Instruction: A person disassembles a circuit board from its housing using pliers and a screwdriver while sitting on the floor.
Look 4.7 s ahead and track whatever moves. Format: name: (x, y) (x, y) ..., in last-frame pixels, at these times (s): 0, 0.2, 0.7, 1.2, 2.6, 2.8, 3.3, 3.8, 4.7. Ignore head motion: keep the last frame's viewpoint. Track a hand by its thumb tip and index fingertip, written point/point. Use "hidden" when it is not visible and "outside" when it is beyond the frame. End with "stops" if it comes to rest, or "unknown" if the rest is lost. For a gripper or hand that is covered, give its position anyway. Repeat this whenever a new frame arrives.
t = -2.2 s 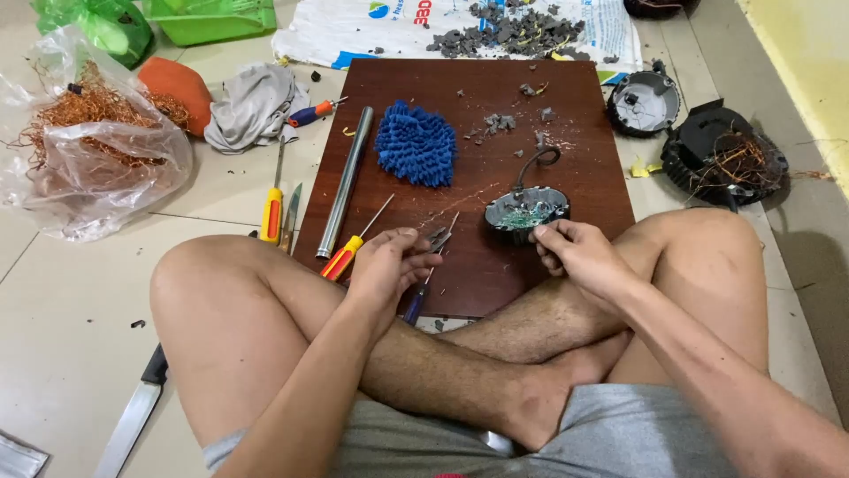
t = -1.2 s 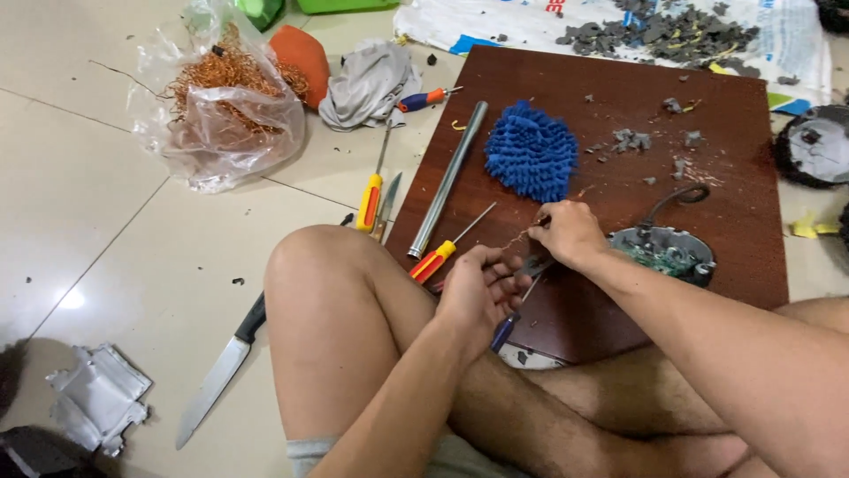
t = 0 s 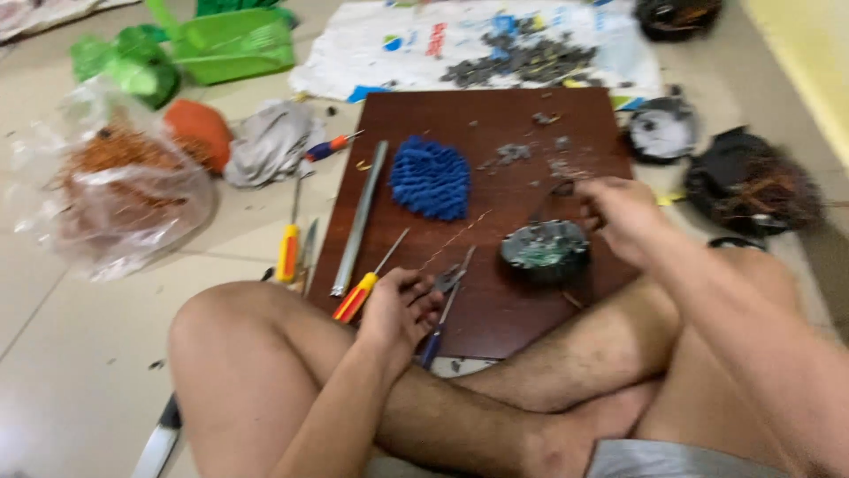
red and black pliers: (442, 281) (461, 296) (401, 357) (355, 378) stops
left hand: (415, 272)/(415, 279) (421, 277)/(436, 278) (476, 312)/(474, 306) (485, 325)/(484, 316) (482, 336)/(486, 338) (448, 310)/(458, 316) (445, 307)/(454, 323) (459, 332)/(457, 317) (460, 310)/(457, 317)
right hand: (578, 186)/(579, 190) (797, 145)/(771, 145) (476, 306)/(470, 300) (500, 300)/(499, 325) (496, 310)/(489, 318) (493, 318)/(492, 315) (484, 291)/(478, 300) (461, 315)/(462, 325) (536, 259)/(538, 264)

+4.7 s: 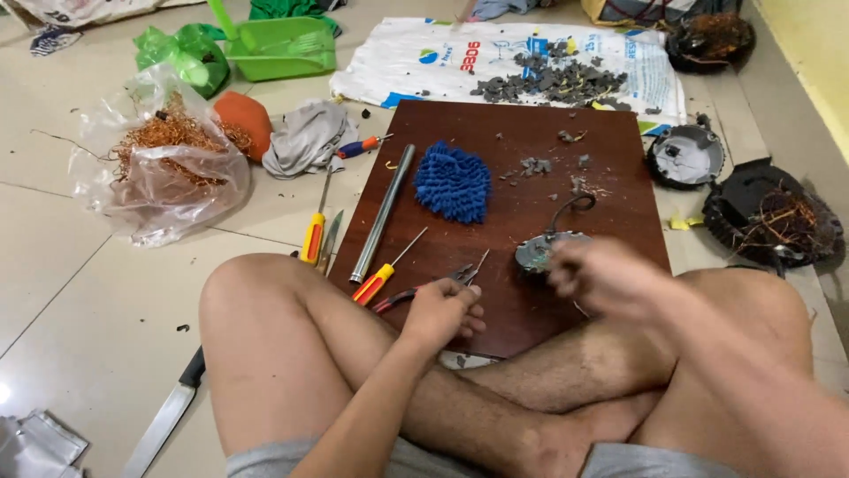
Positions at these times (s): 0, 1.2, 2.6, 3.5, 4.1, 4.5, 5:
round black housing with green circuit board: (544, 255) (544, 255) (544, 255) (544, 255) (559, 259) (528, 276) (526, 285)
dark blue-handled screwdriver: (480, 263) (480, 263) (480, 263) (480, 263) (470, 269) (482, 304) (495, 307)
left hand: (477, 292)/(472, 300) (479, 339)/(468, 333) (482, 346)/(474, 334) (488, 340)/(479, 339) (465, 296)/(457, 300) (489, 325)/(498, 310) (509, 326)/(520, 320)
right hand: (554, 250)/(555, 254) (499, 328)/(496, 325) (498, 320)/(496, 310) (780, 167)/(765, 168) (585, 254)/(599, 233) (557, 267)/(561, 244) (569, 255)/(568, 251)

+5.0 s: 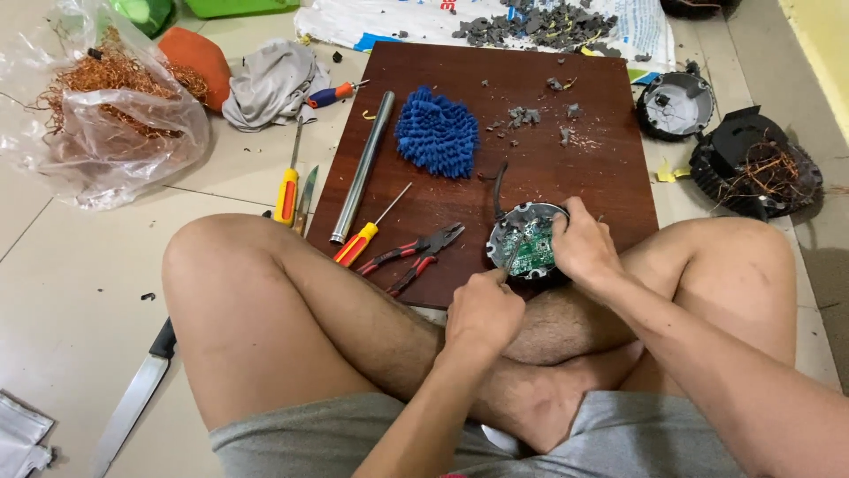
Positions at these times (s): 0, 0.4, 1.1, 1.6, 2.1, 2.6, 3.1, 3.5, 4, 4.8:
dark blue-handled screwdriver: (507, 267) (504, 268) (501, 264) (515, 321) (484, 274) (494, 281) (504, 290) (513, 297) (518, 289) (527, 271)
left hand: (501, 289)/(510, 283) (498, 301)/(497, 281) (498, 299)/(499, 296) (495, 287)/(489, 274) (480, 309)/(476, 306) (487, 297)/(490, 298) (496, 301)/(488, 304) (512, 313)/(508, 306) (517, 312)/(508, 304) (484, 292)/(496, 278)
right hand: (558, 217)/(556, 212) (554, 219)/(550, 214) (556, 224)/(552, 223) (546, 225)/(542, 226) (543, 227)/(540, 224) (552, 225)/(549, 224) (549, 230)/(542, 219) (563, 227)/(561, 222) (562, 236)/(555, 215) (569, 222)/(566, 218)

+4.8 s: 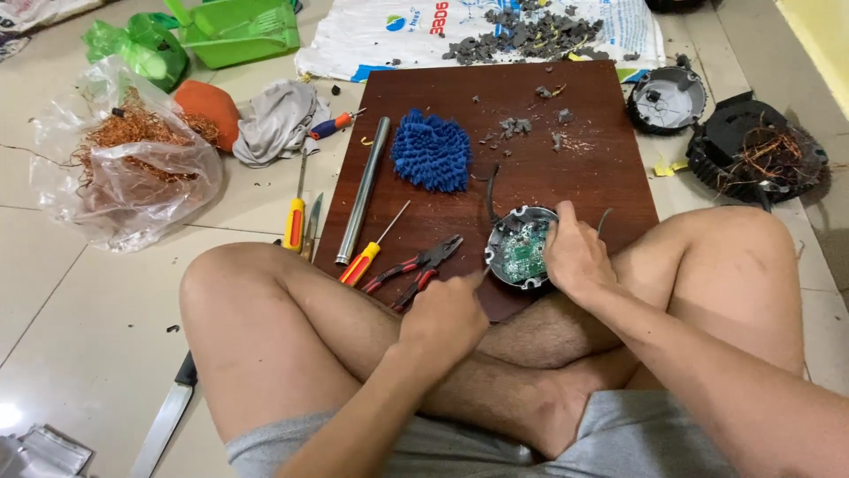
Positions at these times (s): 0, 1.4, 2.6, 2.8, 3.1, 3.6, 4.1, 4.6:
round black housing with green circuit board: (523, 248) (511, 262) (526, 243) (521, 250) (517, 248) (515, 246) (511, 246) (522, 247)
red and black pliers: (421, 267) (421, 267) (461, 251) (488, 258) (499, 259) (508, 256) (510, 252) (499, 275)
dark blue-handled screwdriver: (483, 274) (453, 274) (463, 228) stops
left hand: (472, 300)/(485, 286) (437, 287)/(451, 281) (441, 272)/(433, 256) (476, 283)/(461, 278) (491, 286)/(476, 283) (510, 282)/(492, 282) (511, 272)/(493, 276) (510, 253)/(519, 271)
right hand: (554, 226)/(553, 222) (523, 239)/(519, 229) (554, 228)/(572, 218) (549, 233)/(568, 223) (542, 249)/(548, 226) (538, 252)/(546, 227) (535, 254)/(545, 230) (542, 246)/(545, 230)

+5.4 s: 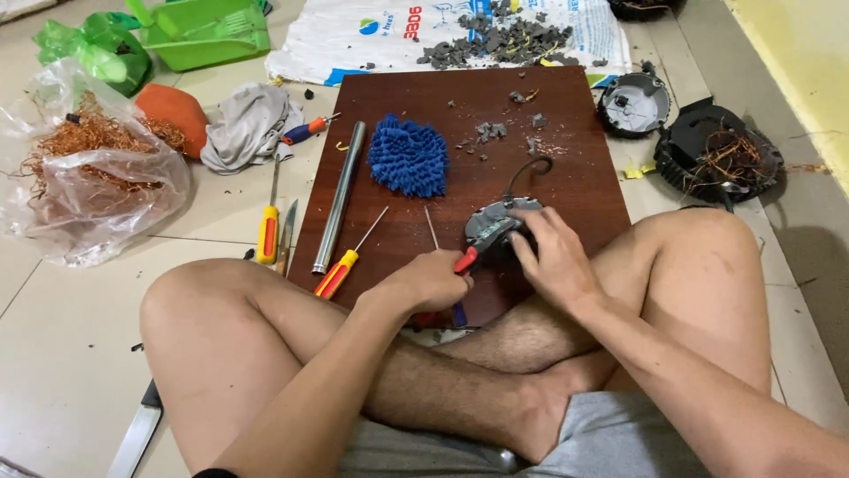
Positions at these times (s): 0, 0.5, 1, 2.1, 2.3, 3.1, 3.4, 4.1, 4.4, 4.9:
round black housing with green circuit board: (504, 232) (508, 229) (508, 229) (501, 260) (502, 261) (509, 266) (499, 265) (495, 257) (506, 270) (507, 272)
red and black pliers: (468, 258) (435, 248) (382, 256) (364, 273) stops
dark blue-handled screwdriver: (438, 246) (438, 246) (438, 246) (433, 297) (443, 294) (446, 287) (456, 277) (460, 287) (461, 290) (463, 296)
left hand: (468, 283)/(462, 285) (447, 268)/(450, 270) (435, 277)/(404, 251) (437, 307)/(445, 294) (441, 311)/(451, 297) (433, 308)/(435, 314) (443, 302)/(449, 298) (522, 281)/(521, 252) (443, 304)/(451, 297) (461, 316)/(466, 306)
right hand: (515, 240)/(510, 215) (630, 166)/(636, 163) (517, 227)/(550, 221) (512, 217)/(517, 218) (511, 218)/(511, 225) (520, 226)/(518, 235) (512, 223)/(514, 227) (515, 227)/(512, 238) (520, 228)/(521, 230) (521, 230)/(522, 234)

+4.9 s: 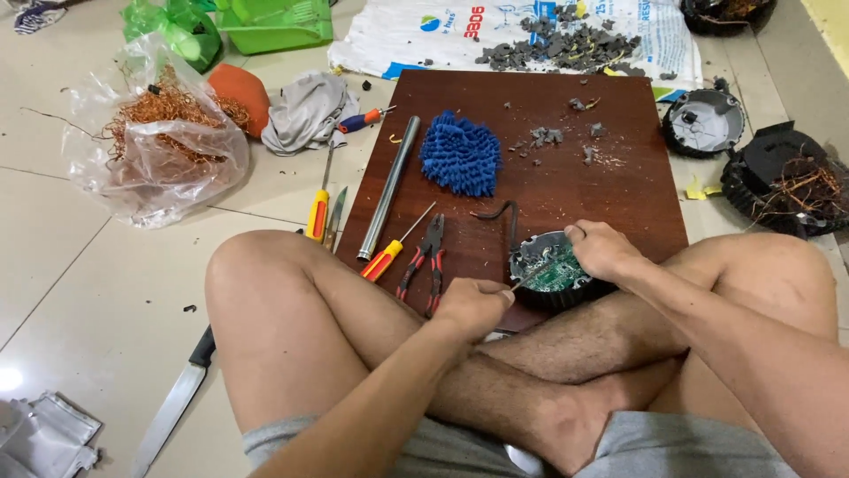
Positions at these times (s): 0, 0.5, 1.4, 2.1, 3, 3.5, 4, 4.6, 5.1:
round black housing with green circuit board: (552, 270) (554, 266) (549, 260) (550, 272) (544, 254) (549, 240) (556, 259) (554, 256) (548, 257)
dark blue-handled screwdriver: (520, 284) (526, 281) hidden (514, 287) (523, 252) (532, 265) (541, 278) (550, 279) hidden
left hand: (508, 307)/(512, 298) (518, 294)/(519, 299) (548, 305)/(545, 307) (501, 303)/(509, 290) (515, 274)/(519, 263) (557, 280)/(559, 280) (516, 325)/(529, 299) (526, 295)/(543, 289) (546, 317)/(549, 296)
right hand: (572, 228)/(570, 233) (572, 225)/(570, 230) (574, 226)/(577, 233) (570, 231)/(577, 235) (569, 217)/(565, 224) (588, 227)/(581, 239) (564, 207)/(601, 221) (568, 199)/(594, 226) (566, 207)/(573, 228)

